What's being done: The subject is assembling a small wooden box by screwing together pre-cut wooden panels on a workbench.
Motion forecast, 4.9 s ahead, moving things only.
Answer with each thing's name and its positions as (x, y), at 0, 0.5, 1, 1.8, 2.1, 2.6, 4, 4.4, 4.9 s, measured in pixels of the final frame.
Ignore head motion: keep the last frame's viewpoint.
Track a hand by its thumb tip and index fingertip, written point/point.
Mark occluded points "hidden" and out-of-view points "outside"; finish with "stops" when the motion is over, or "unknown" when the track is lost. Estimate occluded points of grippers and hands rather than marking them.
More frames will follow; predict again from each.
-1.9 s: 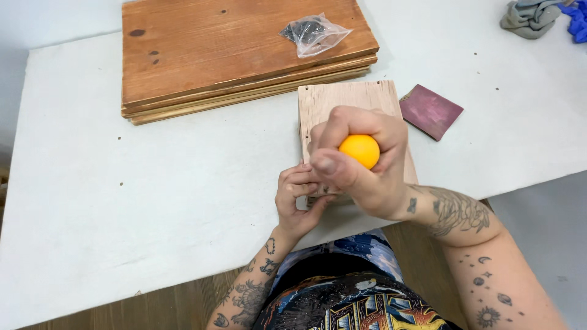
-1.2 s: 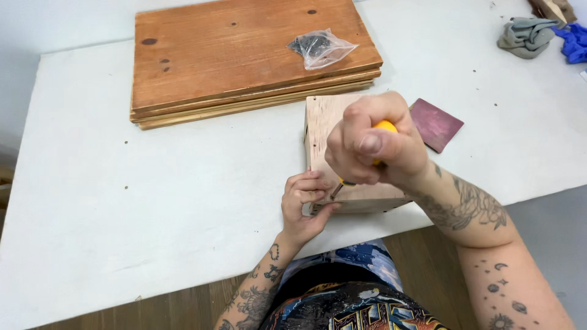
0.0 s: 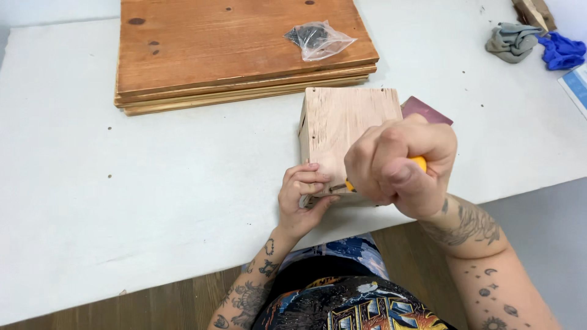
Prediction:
yellow and black screwdriver: (371, 179) (385, 168) (313, 207) (246, 148) (245, 148) (250, 148) stops
left hand: (338, 196)/(320, 190) (338, 197)/(320, 191) (315, 230)/(339, 208) (243, 141)/(256, 137) (244, 143)/(259, 137) (249, 143)/(264, 139) stops
right hand: (389, 165)/(397, 185) (473, 136)/(441, 146) (265, 296)/(267, 288) (324, 45)/(320, 45) (318, 43)/(318, 39) (318, 41)/(318, 34) (407, 179)/(403, 176) (394, 188)/(393, 187) (414, 166)/(405, 163)

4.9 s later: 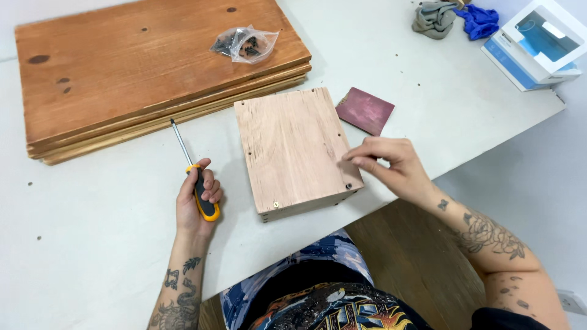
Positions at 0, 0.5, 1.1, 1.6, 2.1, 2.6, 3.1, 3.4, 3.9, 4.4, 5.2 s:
yellow and black screwdriver: (197, 174) (198, 177) (199, 176) (197, 177) (203, 176) (198, 176) (197, 177) (196, 177) (196, 176) (197, 143) (204, 134)
black screw: (341, 161) (343, 136) (341, 135) stops
left hand: (193, 171)/(207, 164) (195, 172)/(209, 165) (197, 171)/(210, 165) (196, 171)/(209, 165) (202, 171)/(216, 166) (199, 171)/(212, 166) (196, 168)/(209, 163) (197, 167)/(210, 163) (197, 166)/(210, 162) (230, 152)/(223, 139) (242, 149)/(230, 133)
right hand: (350, 166)/(342, 165) (354, 133)/(347, 123) (336, 132)/(335, 124) (281, 57)/(260, 64) (249, 51)/(244, 47) (255, 49)/(249, 51) (237, 53)/(251, 51) (245, 50)/(251, 53) (251, 32)/(251, 36) (248, 139)/(240, 140) (263, 142)/(258, 146)

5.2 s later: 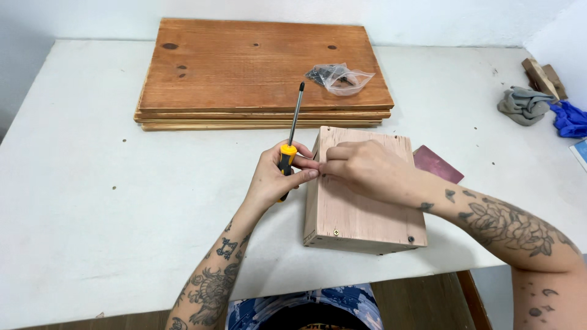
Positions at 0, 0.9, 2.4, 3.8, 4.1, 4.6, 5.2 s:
yellow and black screwdriver: (288, 150) (271, 153) (270, 156) (537, 220) (535, 214) (531, 220) (505, 210)
left hand: (316, 174)/(309, 157) (300, 168)/(292, 157) (284, 155)/(289, 159) (324, 245)/(324, 229) stops
right hand: (339, 175)/(333, 176) (339, 130)/(327, 131) (388, 140)/(382, 124) outside outside outside (500, 244)/(548, 193)

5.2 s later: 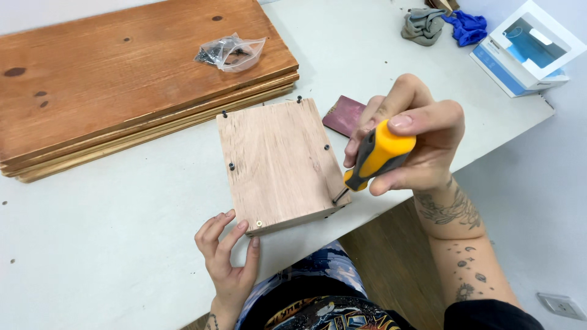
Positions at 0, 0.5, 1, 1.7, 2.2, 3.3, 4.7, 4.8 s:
yellow and black screwdriver: (371, 161) (380, 165) (379, 174) (396, 179) (399, 177) (383, 196) (377, 173) (465, 189)
black screw: (334, 202) (334, 202) (334, 202) (333, 200) (332, 199) (333, 202) (337, 202) (182, 241)
left hand: (253, 237)/(245, 225) (255, 236)/(244, 225) (259, 234)/(245, 225) (258, 234)/(244, 225) (258, 233)/(243, 225) (340, 208)/(325, 170) (335, 208)/(325, 173) (336, 214)/(334, 188)
right hand: (380, 195)/(397, 134) (393, 169)/(406, 138) (374, 201)/(394, 149) (424, 174)/(397, 196) (427, 190)/(418, 202) (390, 211)/(368, 204) (383, 174)/(358, 158) (576, 200)/(544, 174)

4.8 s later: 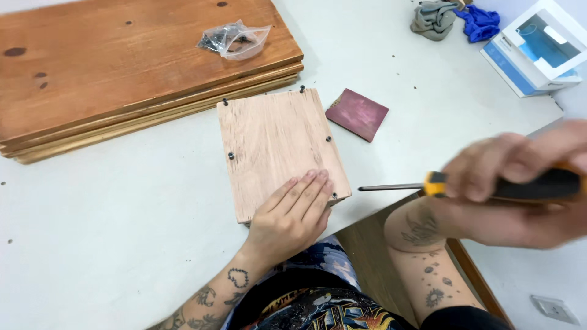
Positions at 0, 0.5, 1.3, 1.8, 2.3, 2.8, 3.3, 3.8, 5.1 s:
yellow and black screwdriver: (468, 185) (448, 153) (305, 188) (301, 183) (242, 189) (239, 171) (251, 185) (250, 174) (246, 196)
small pale wooden box: (281, 156) (263, 166) (232, 170) (238, 170) stops
black screw: (328, 139) (328, 139) (328, 139) (263, 202) (262, 204) (261, 205) hidden hidden hidden
left hand: (336, 207)/(335, 180) (346, 231)/(329, 239) (235, 227)/(200, 171) (253, 222)/(212, 170) (256, 223)/(213, 173) stops
right hand: (583, 201)/(552, 173) (565, 147)/(514, 136) (365, 171)/(340, 160) (349, 163)/(320, 152) (225, 199)/(216, 156) (224, 182)/(216, 146) (233, 205)/(233, 160) (233, 196)/(243, 136) (263, 204)/(239, 190)

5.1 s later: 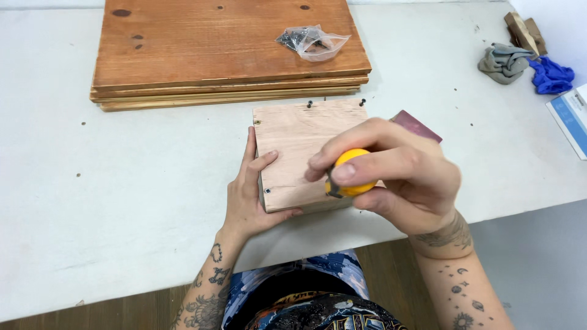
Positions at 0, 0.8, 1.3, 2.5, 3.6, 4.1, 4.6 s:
yellow and black screwdriver: (347, 178) (362, 181) (365, 201) (363, 168) (380, 165) (411, 180) (510, 157)
small pale wooden box: (317, 158) (317, 158) (317, 158) (317, 158) (317, 158) (328, 159) (327, 146)
black screw: hidden (330, 192) (329, 191) (329, 192) (334, 192) (343, 187) (343, 187)
left hand: (302, 213)/(276, 156) (303, 213)/(277, 156) (303, 213)/(277, 156) (317, 207)/(305, 183) (315, 208)/(292, 196) (315, 212)/(293, 198) (281, 198)/(262, 176)
right hand: (361, 188)/(342, 171) (370, 223)/(357, 191) (382, 208)/(378, 210) (384, 157)/(364, 161) (429, 154)/(414, 185) (490, 167)/(443, 164) outside/(571, 138)

